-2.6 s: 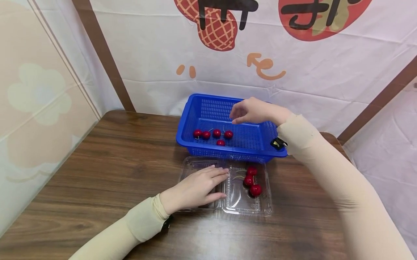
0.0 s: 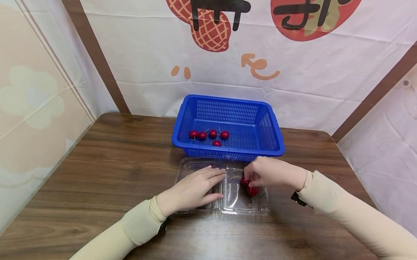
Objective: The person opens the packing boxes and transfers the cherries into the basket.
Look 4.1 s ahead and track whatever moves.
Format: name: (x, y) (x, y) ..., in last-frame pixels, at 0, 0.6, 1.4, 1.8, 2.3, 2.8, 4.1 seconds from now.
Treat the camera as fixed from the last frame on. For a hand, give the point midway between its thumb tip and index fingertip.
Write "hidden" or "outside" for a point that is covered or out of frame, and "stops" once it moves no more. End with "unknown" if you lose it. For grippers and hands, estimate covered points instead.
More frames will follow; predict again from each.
red cherry: (252, 191) (250, 189) (249, 186) (248, 185) (247, 184) (247, 185) (243, 181)
red cherry: (245, 182) (241, 178) (238, 174) stops

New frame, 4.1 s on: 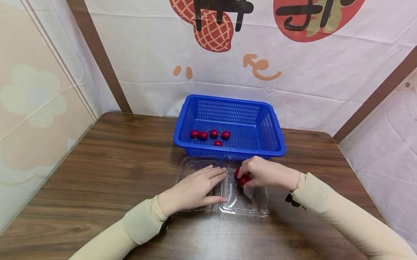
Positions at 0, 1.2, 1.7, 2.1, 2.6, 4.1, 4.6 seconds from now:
red cherry: (244, 181) (237, 157) (233, 143) (231, 131) (228, 124) (233, 125) (232, 129)
right hand: (233, 182) (224, 161) (221, 147) (219, 136) (216, 127) (223, 125) (223, 130)

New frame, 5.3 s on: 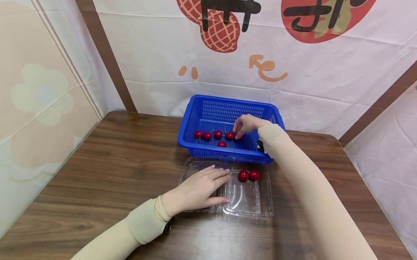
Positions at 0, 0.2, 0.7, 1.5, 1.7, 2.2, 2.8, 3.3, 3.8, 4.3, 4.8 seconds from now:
right hand: (226, 135) (227, 134) (228, 130) (234, 123) (235, 126) (235, 134) (236, 147) (235, 164) (234, 172) (233, 175) (231, 177)

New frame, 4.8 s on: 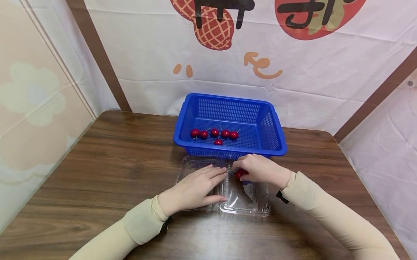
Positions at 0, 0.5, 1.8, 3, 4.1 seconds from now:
red cherry: (241, 174) (240, 174) (241, 170) (235, 143) (233, 121)
right hand: (227, 176) (229, 176) (229, 172) (223, 147) (223, 125)

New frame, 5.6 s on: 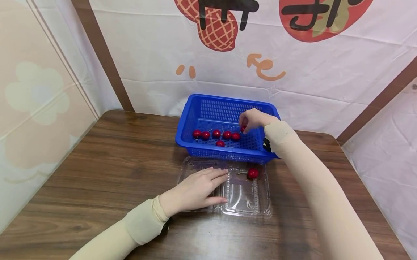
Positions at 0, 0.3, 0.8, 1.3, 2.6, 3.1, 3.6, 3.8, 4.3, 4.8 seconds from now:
red cherry: (244, 129) (245, 129) (245, 133) (244, 136) stops
right hand: (233, 129) (234, 131) (234, 134) (233, 136) (232, 129) (236, 120) (242, 124) (245, 131) (248, 152) (244, 165)

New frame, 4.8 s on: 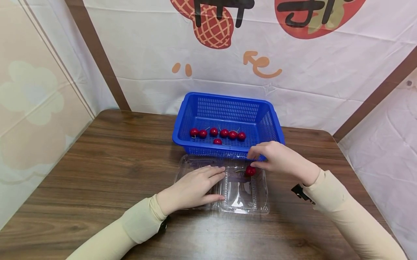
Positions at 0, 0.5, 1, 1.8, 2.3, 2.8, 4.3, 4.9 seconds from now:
red cherry: (250, 170) (250, 170) (250, 171) (250, 174) (250, 174) (249, 173) (252, 163) (248, 160)
right hand: (241, 163) (240, 170) (240, 172) (241, 175) (241, 176) (240, 174) (241, 165) (236, 161)

